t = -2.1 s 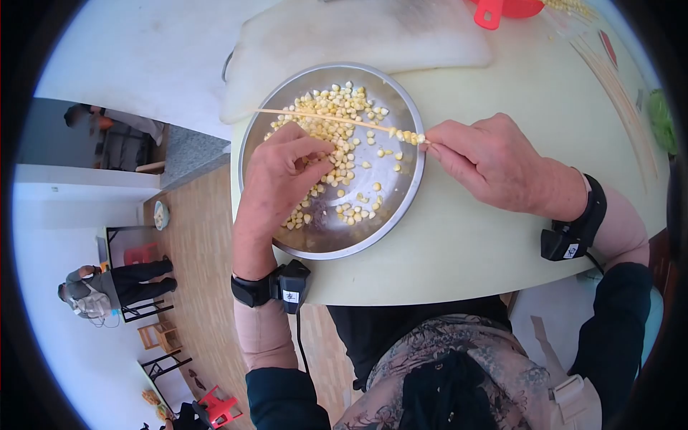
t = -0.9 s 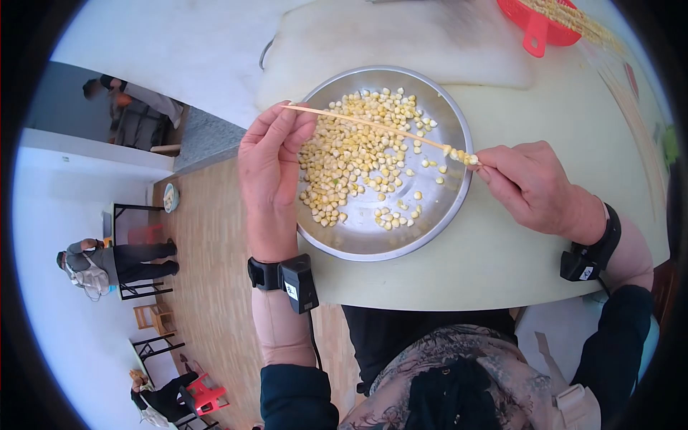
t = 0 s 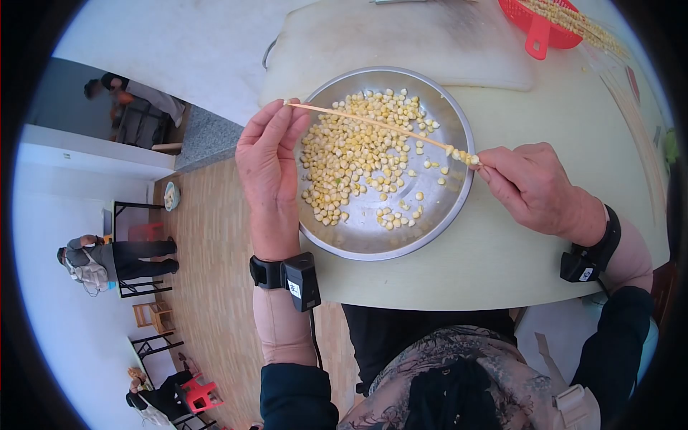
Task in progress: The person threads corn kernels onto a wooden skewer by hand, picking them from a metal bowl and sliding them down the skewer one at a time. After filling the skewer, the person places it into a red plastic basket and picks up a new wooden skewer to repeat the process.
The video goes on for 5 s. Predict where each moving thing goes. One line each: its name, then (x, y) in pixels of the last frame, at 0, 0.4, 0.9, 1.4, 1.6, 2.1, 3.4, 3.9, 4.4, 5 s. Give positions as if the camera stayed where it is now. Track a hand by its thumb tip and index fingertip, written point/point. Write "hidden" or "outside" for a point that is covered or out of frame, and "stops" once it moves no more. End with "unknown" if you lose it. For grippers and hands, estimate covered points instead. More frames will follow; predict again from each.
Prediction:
wooden skewer with corn kernels: (389, 128) (388, 128) (390, 129) (390, 130) (391, 131) (389, 131) (393, 124) (389, 114) stops

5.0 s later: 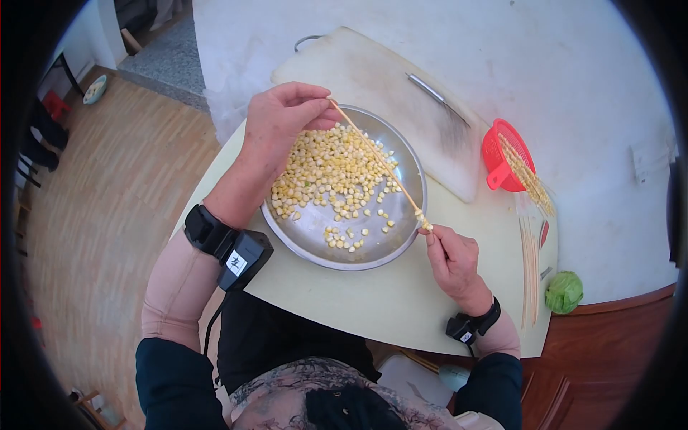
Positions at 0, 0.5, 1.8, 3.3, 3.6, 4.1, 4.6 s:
wooden skewer with corn kernels: (386, 164) (385, 170) (458, 146) (387, 182) (396, 173) (388, 170) (380, 171)
left hand: (326, 98)/(330, 94) (325, 94)/(328, 93) (344, 179)/(350, 174) (345, 102)/(349, 98) stops
right hand: (428, 235)/(425, 229) (425, 238)/(422, 232) (457, 225)/(447, 206) (419, 238)/(421, 220) (418, 233)/(421, 226) (409, 236)/(407, 204) (403, 238)/(400, 205)

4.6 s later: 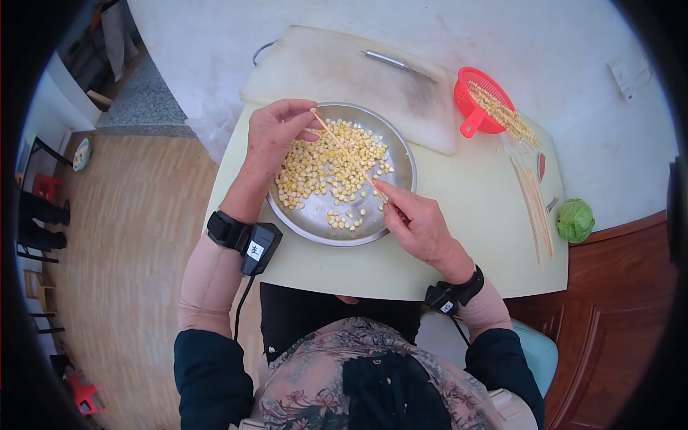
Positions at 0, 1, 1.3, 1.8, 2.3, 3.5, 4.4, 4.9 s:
wooden skewer with corn kernels: (354, 158) (354, 159) (352, 160) (358, 158) (375, 134) (370, 152) (367, 146) (354, 156)
corn kernel: hidden hidden hidden hidden hidden hidden (330, 146) (311, 123)
left hand: (311, 112)/(315, 106) (305, 113)/(309, 107) (305, 113)/(309, 107) (327, 132)/(329, 124) (341, 157)/(344, 151) (319, 149)/(325, 139) (324, 151)/(332, 144) (307, 115)/(311, 109)
right hand: (389, 208)/(378, 182) (386, 210)/(378, 184) (385, 209)/(376, 183) (384, 198)/(377, 168) (393, 184)/(390, 157) (397, 197)/(390, 172) (394, 194)/(388, 171) (387, 204)/(378, 180)

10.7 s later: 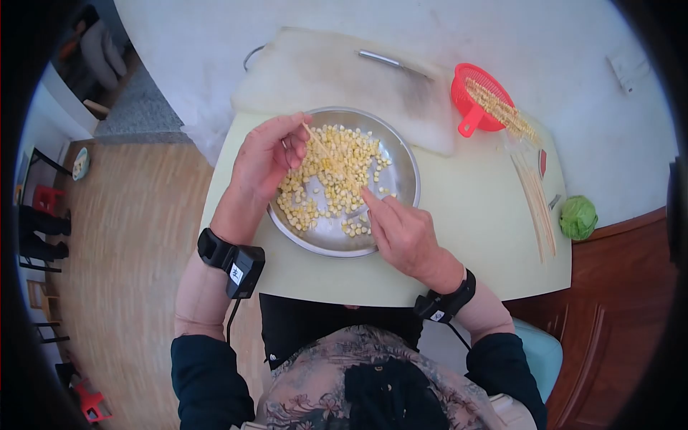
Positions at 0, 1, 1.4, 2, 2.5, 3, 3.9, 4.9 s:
wooden skewer with corn kernels: (340, 170) (332, 156) (340, 150) (346, 145) (342, 138) (346, 139) (352, 134) (334, 157)
left hand: (295, 116)/(307, 120) (273, 105)/(287, 102) (324, 136)/(339, 136) (322, 137)/(327, 141) (307, 193)/(311, 183) (317, 191)/(316, 185) (310, 142)/(316, 143) (281, 115)/(289, 107)
right hand: (375, 219)/(365, 189) (381, 208)/(379, 193) (382, 204)/(380, 191) (389, 195)/(388, 184) (394, 190)/(393, 180) (396, 193)/(396, 181) (412, 186)/(405, 170) (391, 204)/(386, 185)

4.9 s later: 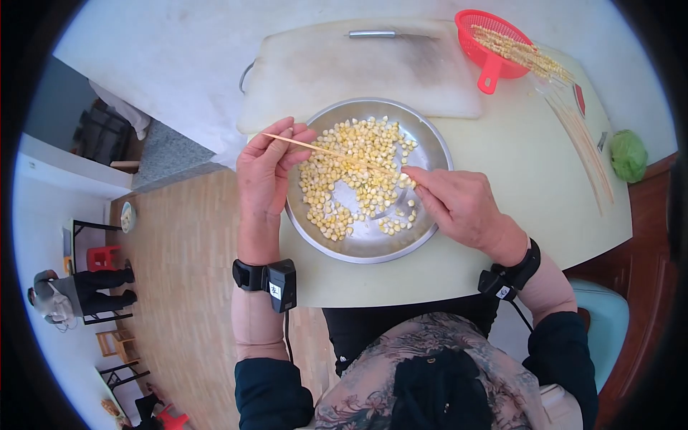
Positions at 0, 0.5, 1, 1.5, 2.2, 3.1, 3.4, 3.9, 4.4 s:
left hand: (283, 131)/(290, 119) (273, 130)/(279, 119) (275, 131)/(280, 119) (277, 131)/(279, 120) (272, 130)/(276, 119) (267, 130)/(272, 124) (265, 129)/(272, 121) stops
right hand: (422, 191)/(411, 173) (426, 197)/(408, 173) (427, 203)/(410, 180) (428, 204)/(410, 182) (422, 208)/(407, 185) (419, 210)/(405, 186) (421, 211)/(404, 187) stops

